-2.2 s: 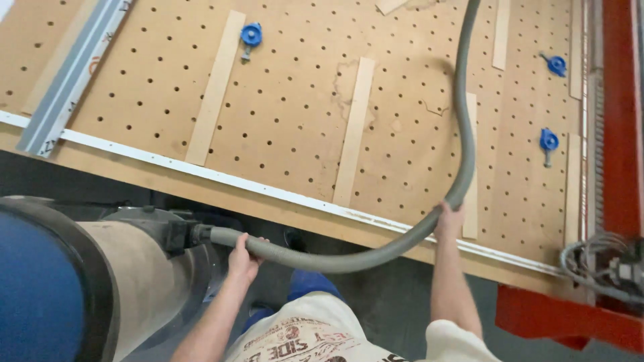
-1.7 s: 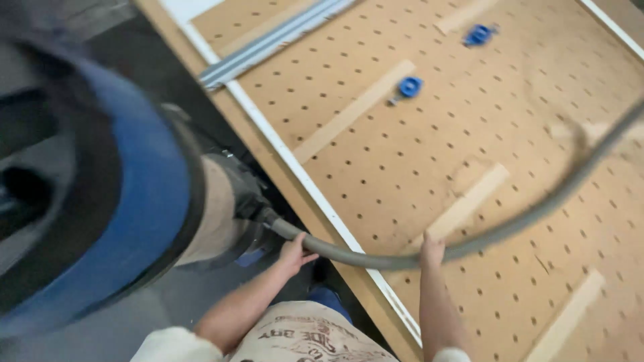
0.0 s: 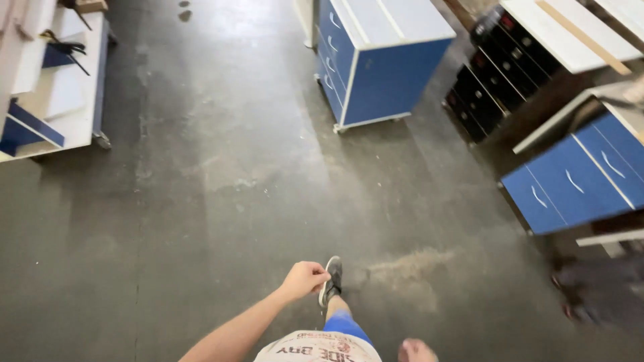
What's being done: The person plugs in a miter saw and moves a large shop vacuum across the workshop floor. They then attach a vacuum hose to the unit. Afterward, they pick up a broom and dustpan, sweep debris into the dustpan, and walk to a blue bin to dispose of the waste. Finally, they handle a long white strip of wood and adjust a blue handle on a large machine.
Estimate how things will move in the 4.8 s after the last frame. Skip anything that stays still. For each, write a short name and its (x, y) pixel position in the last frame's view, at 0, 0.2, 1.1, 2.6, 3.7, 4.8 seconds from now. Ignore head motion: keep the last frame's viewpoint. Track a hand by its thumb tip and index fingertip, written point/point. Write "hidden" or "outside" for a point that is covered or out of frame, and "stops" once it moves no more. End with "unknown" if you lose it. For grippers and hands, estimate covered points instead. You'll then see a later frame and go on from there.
left hand: (327, 277)/(324, 284) (314, 213)/(303, 222) (204, 53)/(196, 40) outside/(4, 186) outside unknown
right hand: (404, 341)/(406, 344) (375, 224)/(382, 238) (198, 33)/(184, 55) outside outside unknown

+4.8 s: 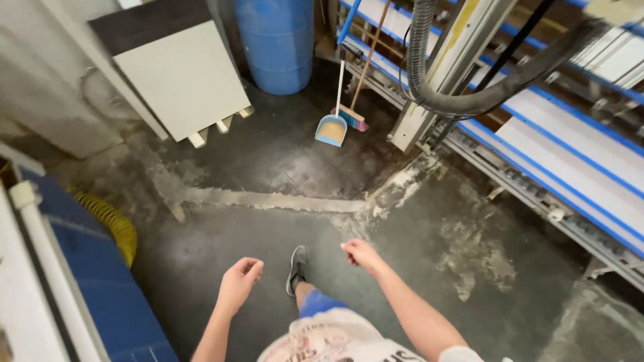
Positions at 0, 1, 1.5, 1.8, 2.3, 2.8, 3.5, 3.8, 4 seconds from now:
light blue long-handled dustpan: (332, 128) (334, 129) (331, 151) (337, 138) (311, 144) (262, 171) (219, 265) (262, 346) outside
wooden broom with pink bristles: (368, 62) (368, 62) (368, 62) (368, 62) (363, 79) (330, 105) (363, 230) (403, 304) outside
left hand: (261, 264)/(262, 271) (256, 48)/(256, 54) (309, 8)/(307, 12) outside (367, 15)/(365, 20) (305, 49)/(311, 39) (348, 181)/(346, 168) (400, 286)/(396, 261) outside/(440, 360)
right hand: (342, 246)/(347, 253) (326, 75)/(330, 80) (340, 89)/(348, 90) (344, 88)/(344, 90) (292, 102)/(294, 107) (237, 115)/(238, 119) (213, 247)/(218, 251) outside outside

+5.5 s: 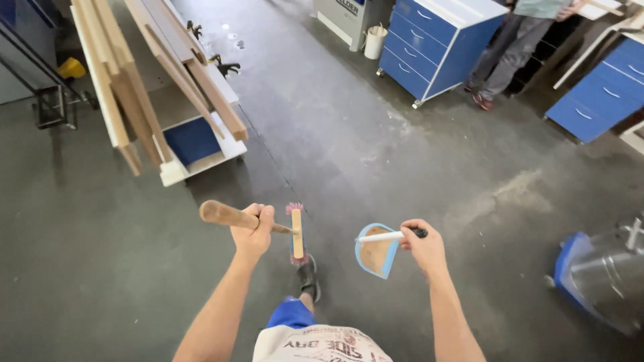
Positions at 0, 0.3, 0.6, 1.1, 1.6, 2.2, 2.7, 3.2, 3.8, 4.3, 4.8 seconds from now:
light blue long-handled dustpan: (375, 249) (365, 138) (359, 85) (337, 22) outside outside outside outside outside outside outside
wooden broom with pink bristles: (270, 226) (282, 144) (282, 97) (269, 39) outside outside outside outside outside outside outside
left hand: (267, 205)/(261, 230) (283, 96)/(280, 114) (287, 38)/(287, 54) outside outside outside outside outside outside outside outside
right hand: (405, 228)/(404, 225) (390, 128)/(389, 127) (380, 78)/(379, 76) (350, 13)/(348, 13) outside outside outside outside outside outside outside

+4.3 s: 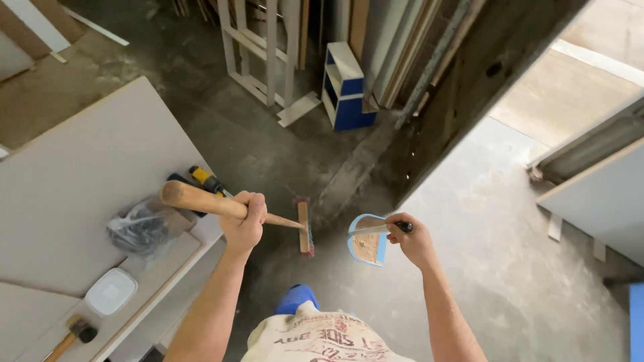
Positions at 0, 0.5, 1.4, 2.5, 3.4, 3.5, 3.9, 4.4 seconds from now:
light blue long-handled dustpan: (367, 238) (302, 94) outside outside outside outside outside outside
wooden broom with pink bristles: (266, 217) (237, 93) outside outside outside outside outside outside
left hand: (260, 194)/(259, 220) (228, 71)/(235, 90) outside outside outside outside outside outside
right hand: (391, 227)/(388, 222) (320, 87)/(318, 84) outside outside outside outside outside outside

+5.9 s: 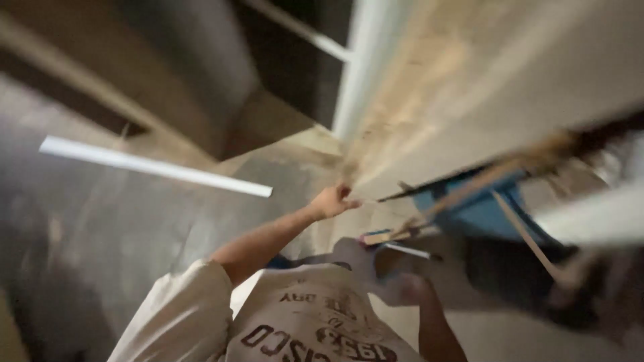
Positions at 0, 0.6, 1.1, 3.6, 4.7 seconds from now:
long white wood strip: (161, 169) (161, 169) (167, 175) outside outside
left hand: (360, 205)/(346, 196) (245, 247)/(247, 252) (250, 232)/(248, 235) outside outside
right hand: (398, 283)/(396, 276) (271, 216)/(277, 215) (250, 199)/(254, 191) outside outside

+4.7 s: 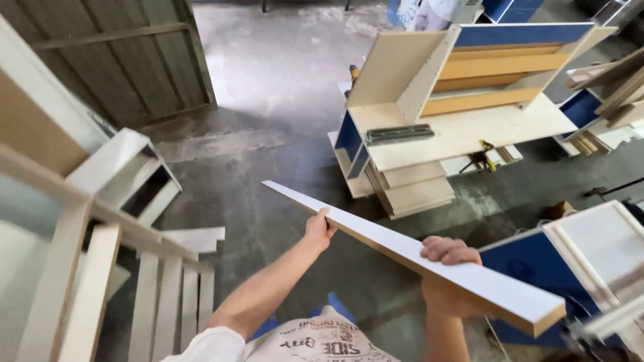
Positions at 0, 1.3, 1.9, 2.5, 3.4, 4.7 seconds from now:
long white wood strip: (357, 226) outside outside outside outside outside
left hand: (328, 208)/(330, 212) (343, 9)/(340, 19) outside outside (528, 0)/(525, 2) outside
right hand: (485, 307)/(445, 263) outside outside outside outside outside

